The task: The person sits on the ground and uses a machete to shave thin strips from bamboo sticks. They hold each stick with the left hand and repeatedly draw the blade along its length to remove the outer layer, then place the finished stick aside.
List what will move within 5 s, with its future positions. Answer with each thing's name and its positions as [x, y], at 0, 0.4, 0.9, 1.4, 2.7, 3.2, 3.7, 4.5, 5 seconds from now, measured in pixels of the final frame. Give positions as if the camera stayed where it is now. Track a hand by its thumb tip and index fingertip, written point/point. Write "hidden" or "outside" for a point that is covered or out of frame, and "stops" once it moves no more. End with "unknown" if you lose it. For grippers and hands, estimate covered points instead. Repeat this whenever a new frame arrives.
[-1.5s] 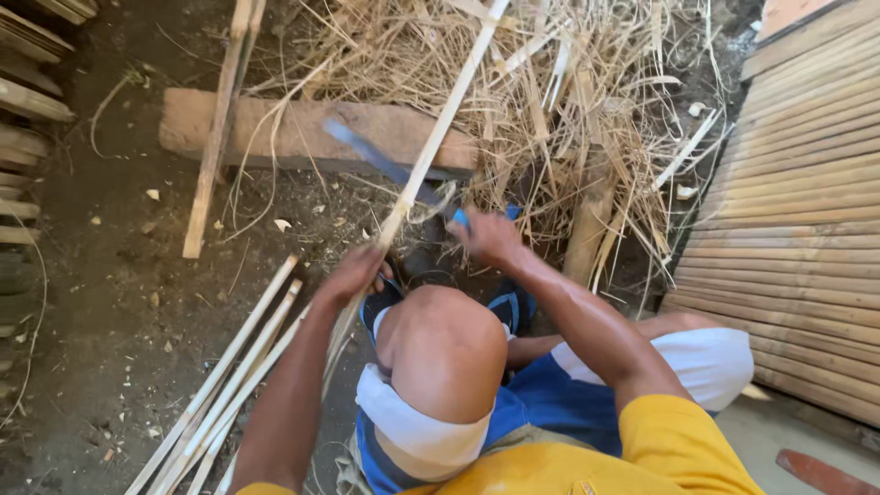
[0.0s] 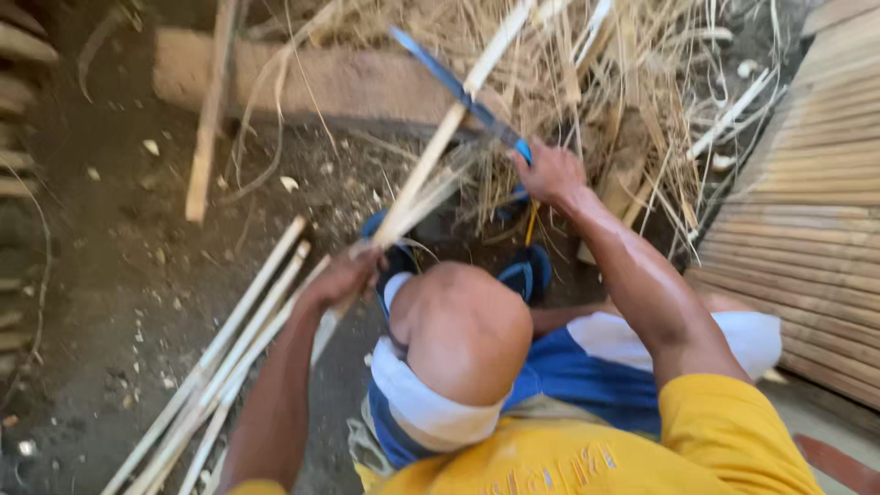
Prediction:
machete with blue handle: [470, 102] [456, 106] [418, 166] [478, 119] [477, 145] [481, 132] [483, 139] [481, 146] [489, 121]
long flat bamboo stick: [424, 168] [417, 169] [398, 205] [373, 160] [357, 149] [357, 149] [357, 149] [387, 104] [380, 142]
thin pale bamboo shavings: hidden hidden hidden [389, 194] [415, 127] [449, 75] stops
left hand: [382, 257]/[388, 277] [385, 243]/[389, 246] [372, 278]/[366, 276] [342, 229]/[349, 223] [406, 181]/[407, 148] [440, 171]/[426, 140] [402, 164]/[401, 147] [378, 135]/[385, 125] [354, 140]/[348, 135]
right hand: [512, 155]/[533, 156] [501, 159]/[524, 162] [476, 207]/[492, 198] [486, 184]/[491, 189] [483, 213]/[486, 220] [503, 212]/[502, 199] [516, 202]/[525, 203] [511, 209]/[515, 213] [520, 191]/[526, 199]

